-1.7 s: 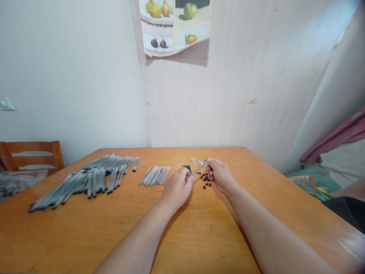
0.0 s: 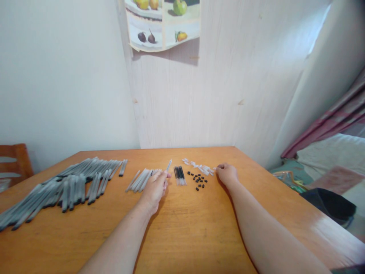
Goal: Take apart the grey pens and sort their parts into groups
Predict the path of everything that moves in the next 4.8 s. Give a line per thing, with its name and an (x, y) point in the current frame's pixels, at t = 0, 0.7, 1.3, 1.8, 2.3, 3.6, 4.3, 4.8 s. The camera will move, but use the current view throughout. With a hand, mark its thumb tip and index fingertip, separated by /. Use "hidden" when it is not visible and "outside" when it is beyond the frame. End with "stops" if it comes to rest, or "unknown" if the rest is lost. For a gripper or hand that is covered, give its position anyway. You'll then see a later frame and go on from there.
small black pen end plug: hidden hidden (171, 184) (177, 184) (178, 180) stops
left hand: (167, 172)/(170, 176) (165, 173)/(169, 175) (168, 172)/(170, 172) (172, 171)/(173, 171) (173, 171)/(172, 173) (172, 171)/(171, 174) (172, 171)/(171, 174) (175, 174)/(174, 172)
right hand: (218, 170)/(217, 171) (219, 165)/(218, 164) (176, 182)/(178, 191) (176, 183)/(178, 189) (178, 182)/(179, 185) (175, 183)/(180, 186) (176, 184)/(180, 186) (178, 179)/(181, 185)

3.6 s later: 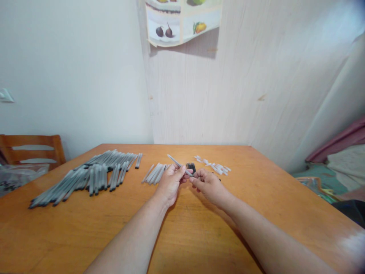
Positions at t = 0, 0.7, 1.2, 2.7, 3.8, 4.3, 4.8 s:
grey pen (translucent barrel): (180, 165) (179, 166) (181, 165) (170, 164) (176, 166) (157, 161) (161, 160)
small black pen end plug: (192, 176) (192, 176) (193, 174) (216, 177) hidden hidden hidden
black ink refill: hidden hidden hidden hidden (189, 175) (183, 170) (198, 171)
left hand: (187, 166)/(185, 169) (186, 167)/(185, 170) (189, 169)/(188, 168) (179, 166)/(176, 168) (183, 168)/(181, 170) (166, 161)/(165, 164) (170, 162)/(169, 165)
right hand: (189, 178)/(194, 182) (190, 179)/(194, 182) (192, 175)/(194, 181) (216, 180)/(216, 180) (194, 179)/(194, 183) (200, 178)/(201, 183) (204, 174)/(206, 179)

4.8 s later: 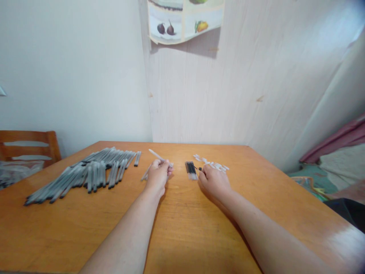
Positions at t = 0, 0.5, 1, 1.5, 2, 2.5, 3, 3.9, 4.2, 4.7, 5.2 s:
grey pen (translucent barrel): (160, 158) (162, 159) (168, 159) (169, 158) (164, 159) (164, 167) hidden hidden (152, 171) stops
left hand: (170, 160)/(168, 163) (172, 161)/(170, 165) (176, 165)/(175, 167) (177, 167)/(175, 166) (161, 167)/(161, 167) (163, 172)/(163, 173) (161, 173)/(161, 171) (159, 167)/(157, 168) (147, 164)/(146, 166) (130, 169)/(130, 170) (124, 173)/(121, 174)

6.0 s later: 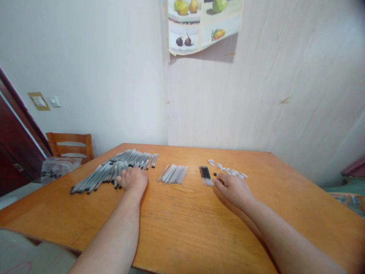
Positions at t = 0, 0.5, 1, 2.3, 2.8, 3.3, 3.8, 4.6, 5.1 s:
grey pen (translucent barrel): hidden (171, 158) (219, 171) (217, 176) stops
clear pen cap: hidden (178, 151) (230, 167) (223, 170) stops
left hand: (142, 171)/(139, 174) (167, 161)/(166, 163) (209, 176)/(210, 175) (214, 182)/(214, 186) (217, 181)/(216, 186) (216, 179)/(214, 187) stops
right hand: (216, 180)/(220, 188) (225, 169)/(226, 177) (234, 160)/(225, 168) (223, 163)/(222, 172) stops

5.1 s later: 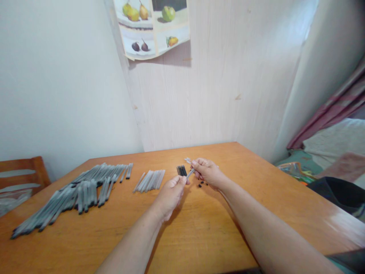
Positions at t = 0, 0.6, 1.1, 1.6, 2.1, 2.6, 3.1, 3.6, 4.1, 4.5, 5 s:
grey pen (translucent barrel): (189, 174) (187, 175) (187, 173) (188, 173) (183, 175) (175, 172) (168, 170) (164, 171) (163, 173) (165, 170) (169, 168)
clear pen cap: (193, 169) (192, 168) (193, 167) (193, 166) (205, 152) (209, 156) (209, 165) (208, 166) hidden hidden hidden
left hand: (186, 177)/(188, 185) (186, 181)/(184, 183) (187, 178)/(188, 182) (184, 175)/(186, 183) (180, 174)/(185, 184) (174, 172)/(178, 180) (167, 168)/(171, 176) (164, 168)/(168, 174) (164, 173)/(167, 171) (167, 170)/(169, 169) (172, 170)/(173, 168)
right hand: (193, 162)/(194, 170) (193, 160)/(191, 172) (194, 159)/(191, 170) (193, 159)/(190, 169) (209, 149)/(205, 153) (210, 160)/(210, 159) (209, 165)/(209, 166) (207, 165)/(209, 166) (201, 163)/(201, 168) (176, 182)/(176, 188) (175, 180)/(174, 187)

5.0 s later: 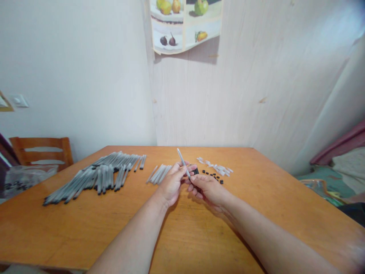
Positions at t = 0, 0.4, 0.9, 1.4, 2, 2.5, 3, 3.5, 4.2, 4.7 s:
left hand: (187, 167)/(188, 165) (188, 167)/(187, 165) (188, 167)/(187, 167) (190, 168)/(186, 169) (189, 167)/(185, 170) (186, 166)/(187, 165) (187, 167)/(185, 171) stops
right hand: (190, 177)/(187, 184) (191, 176)/(192, 184) (192, 177)/(193, 185) (193, 179)/(194, 183) (191, 175)/(193, 184) (193, 174)/(191, 182) (190, 181)/(194, 184) (193, 175)/(193, 184) (191, 176)/(193, 183) (192, 178)/(194, 181)

